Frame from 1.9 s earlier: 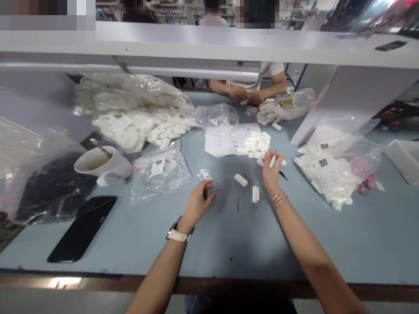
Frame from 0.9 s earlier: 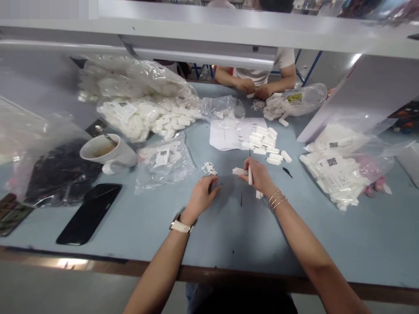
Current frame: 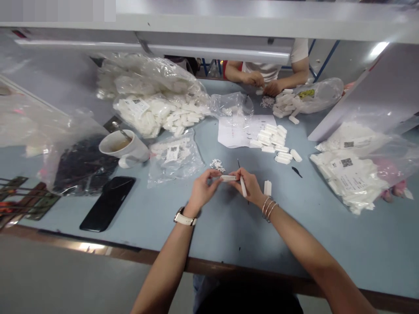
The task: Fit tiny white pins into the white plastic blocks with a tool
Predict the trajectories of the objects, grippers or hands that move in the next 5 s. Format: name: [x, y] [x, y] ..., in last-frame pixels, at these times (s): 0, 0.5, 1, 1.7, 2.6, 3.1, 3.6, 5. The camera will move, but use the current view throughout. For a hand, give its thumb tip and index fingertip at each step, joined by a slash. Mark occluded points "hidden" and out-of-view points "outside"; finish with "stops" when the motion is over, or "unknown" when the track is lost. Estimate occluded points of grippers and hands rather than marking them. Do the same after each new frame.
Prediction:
left hand: [218, 176]/[218, 173] [213, 170]/[216, 170] [211, 171]/[214, 172] [219, 180]/[218, 178] [221, 179]/[217, 173] [219, 177]/[215, 172] [218, 172]/[219, 174] [223, 178]/[224, 179]
right hand: [231, 183]/[238, 181] [227, 186]/[232, 186] [228, 185]/[231, 186] [229, 184]/[229, 185] [227, 184]/[228, 186] [228, 184]/[227, 183] [228, 184]/[229, 185] [230, 182]/[234, 186]

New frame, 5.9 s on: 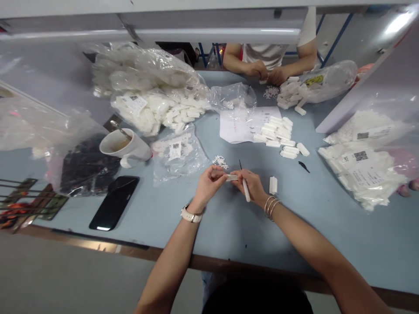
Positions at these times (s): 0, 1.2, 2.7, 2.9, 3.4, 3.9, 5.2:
left hand: [228, 174]/[223, 171] [219, 169]/[220, 170] [225, 177]/[225, 177] [226, 178]/[224, 173] [214, 170]/[216, 170] [217, 171]/[220, 173] [226, 176]/[225, 177]
right hand: [233, 180]/[238, 184] [233, 182]/[238, 184] [233, 180]/[229, 177] stops

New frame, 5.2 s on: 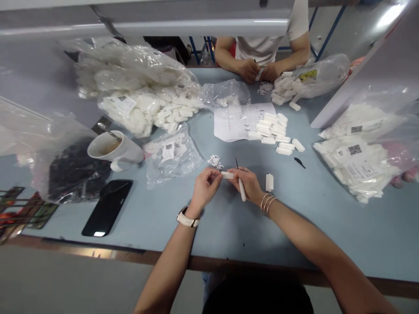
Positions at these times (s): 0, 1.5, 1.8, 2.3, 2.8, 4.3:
left hand: [221, 175]/[220, 177] [222, 176]/[224, 176] [221, 175]/[224, 175] [222, 175]/[224, 174] [225, 176]/[220, 169] [209, 173]/[213, 168]
right hand: [231, 176]/[226, 176] [231, 177]/[233, 181] stops

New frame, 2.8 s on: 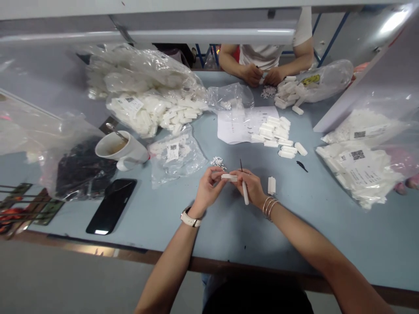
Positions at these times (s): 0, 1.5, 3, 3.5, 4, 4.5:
left hand: [227, 178]/[222, 170] [212, 174]/[216, 169] [225, 178]/[227, 179] [228, 180]/[227, 175] [217, 173]/[220, 173] [218, 175]/[220, 176]

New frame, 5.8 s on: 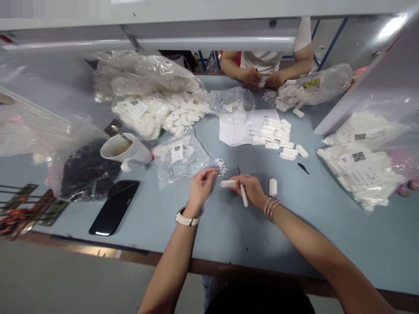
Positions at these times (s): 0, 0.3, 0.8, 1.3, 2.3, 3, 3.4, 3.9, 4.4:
left hand: [216, 172]/[218, 172] [220, 176]/[222, 176] [218, 177]/[220, 179] [229, 181]/[231, 183] [213, 173]/[214, 174] [225, 180]/[227, 181] [227, 183]/[230, 182] [230, 184]/[233, 183] [229, 185]/[228, 174]

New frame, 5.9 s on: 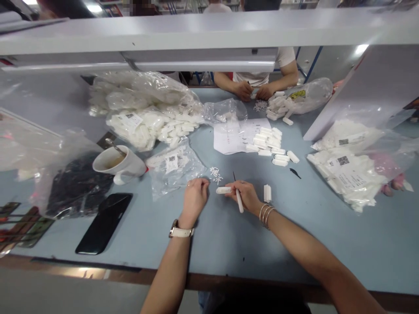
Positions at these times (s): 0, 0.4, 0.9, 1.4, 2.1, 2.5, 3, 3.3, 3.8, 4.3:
left hand: [207, 184]/[209, 186] [226, 191]/[227, 192] [226, 190]/[228, 192] [229, 192]/[224, 182] [207, 179]/[210, 179] [210, 180]/[211, 183] [222, 188]/[222, 189] [222, 189]/[223, 190] [225, 191]/[221, 184] [210, 181]/[211, 182]
right hand: [226, 194]/[231, 196] [228, 192]/[232, 195] [230, 192]/[229, 195] [230, 192]/[228, 198] [226, 192]/[227, 194] [226, 193]/[229, 195] [227, 192]/[231, 195] [227, 191]/[229, 195] [228, 190]/[223, 189] [226, 191]/[227, 192]

